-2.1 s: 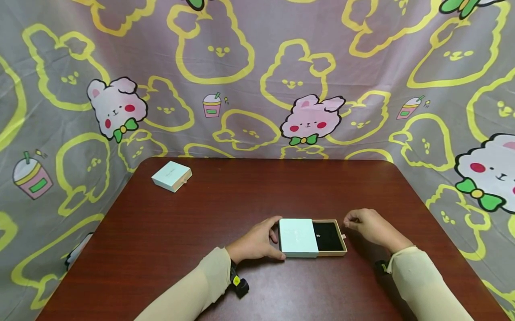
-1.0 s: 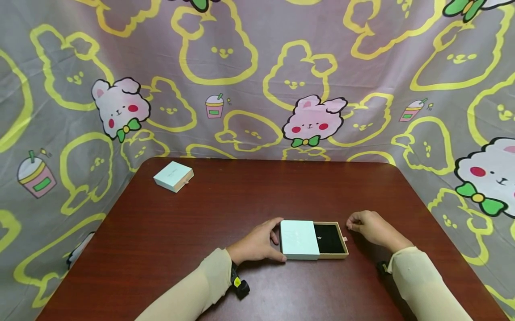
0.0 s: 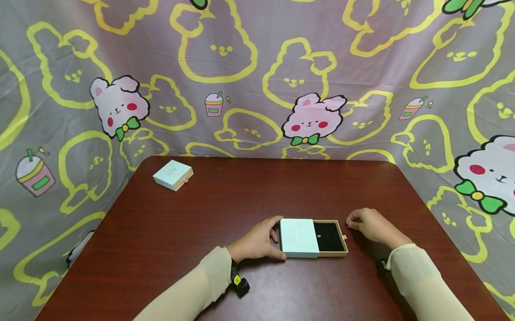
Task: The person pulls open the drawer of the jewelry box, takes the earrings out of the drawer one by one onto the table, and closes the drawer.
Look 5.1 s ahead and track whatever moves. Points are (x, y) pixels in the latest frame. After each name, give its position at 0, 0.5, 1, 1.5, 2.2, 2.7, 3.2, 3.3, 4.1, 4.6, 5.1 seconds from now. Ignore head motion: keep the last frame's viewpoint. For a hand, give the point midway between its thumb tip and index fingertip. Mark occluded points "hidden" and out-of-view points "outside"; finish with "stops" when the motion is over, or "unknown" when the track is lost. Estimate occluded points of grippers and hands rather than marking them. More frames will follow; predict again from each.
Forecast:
right hand: (349, 226) (349, 225) (351, 223) (352, 221) (347, 221) (340, 222) (333, 224) (332, 225) (324, 228) (321, 230) (319, 233)

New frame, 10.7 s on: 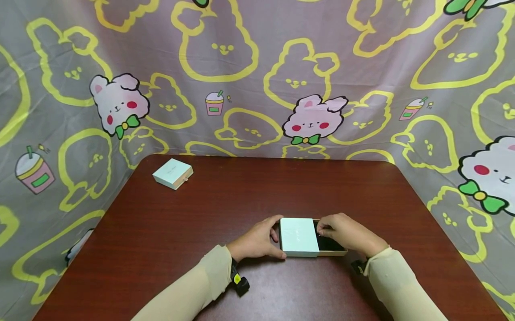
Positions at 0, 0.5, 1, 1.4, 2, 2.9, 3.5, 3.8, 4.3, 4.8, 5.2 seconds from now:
small silver earring: (320, 235) (323, 234) (326, 233) (329, 232) (334, 233) (343, 234) (345, 235) (346, 235) (349, 235) (352, 236) (355, 238)
right hand: (320, 235) (323, 235) (327, 233) (329, 232) (336, 232) (345, 231) (346, 233) (347, 234) (350, 234) (352, 236) (356, 237)

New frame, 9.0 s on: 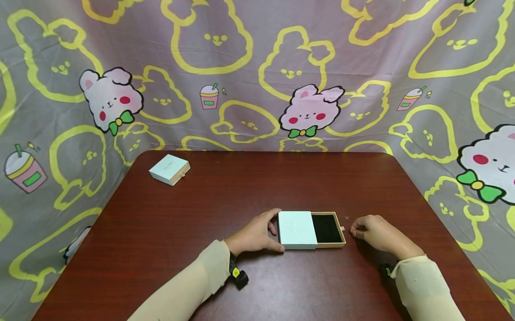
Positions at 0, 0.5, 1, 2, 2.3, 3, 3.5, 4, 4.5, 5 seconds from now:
right hand: (354, 234) (353, 235) (354, 230) (343, 226) stops

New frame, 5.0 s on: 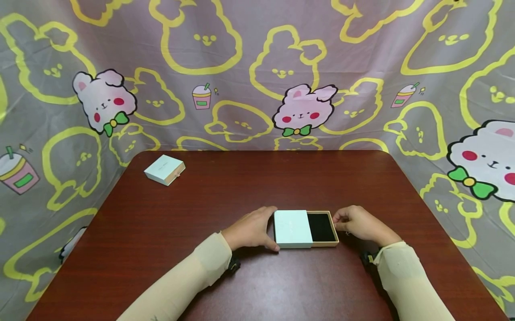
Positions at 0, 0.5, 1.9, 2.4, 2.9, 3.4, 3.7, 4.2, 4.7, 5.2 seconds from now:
mint jewelry box with sliding drawer: (305, 229) (306, 229) (310, 228) (312, 229) (314, 229) stops

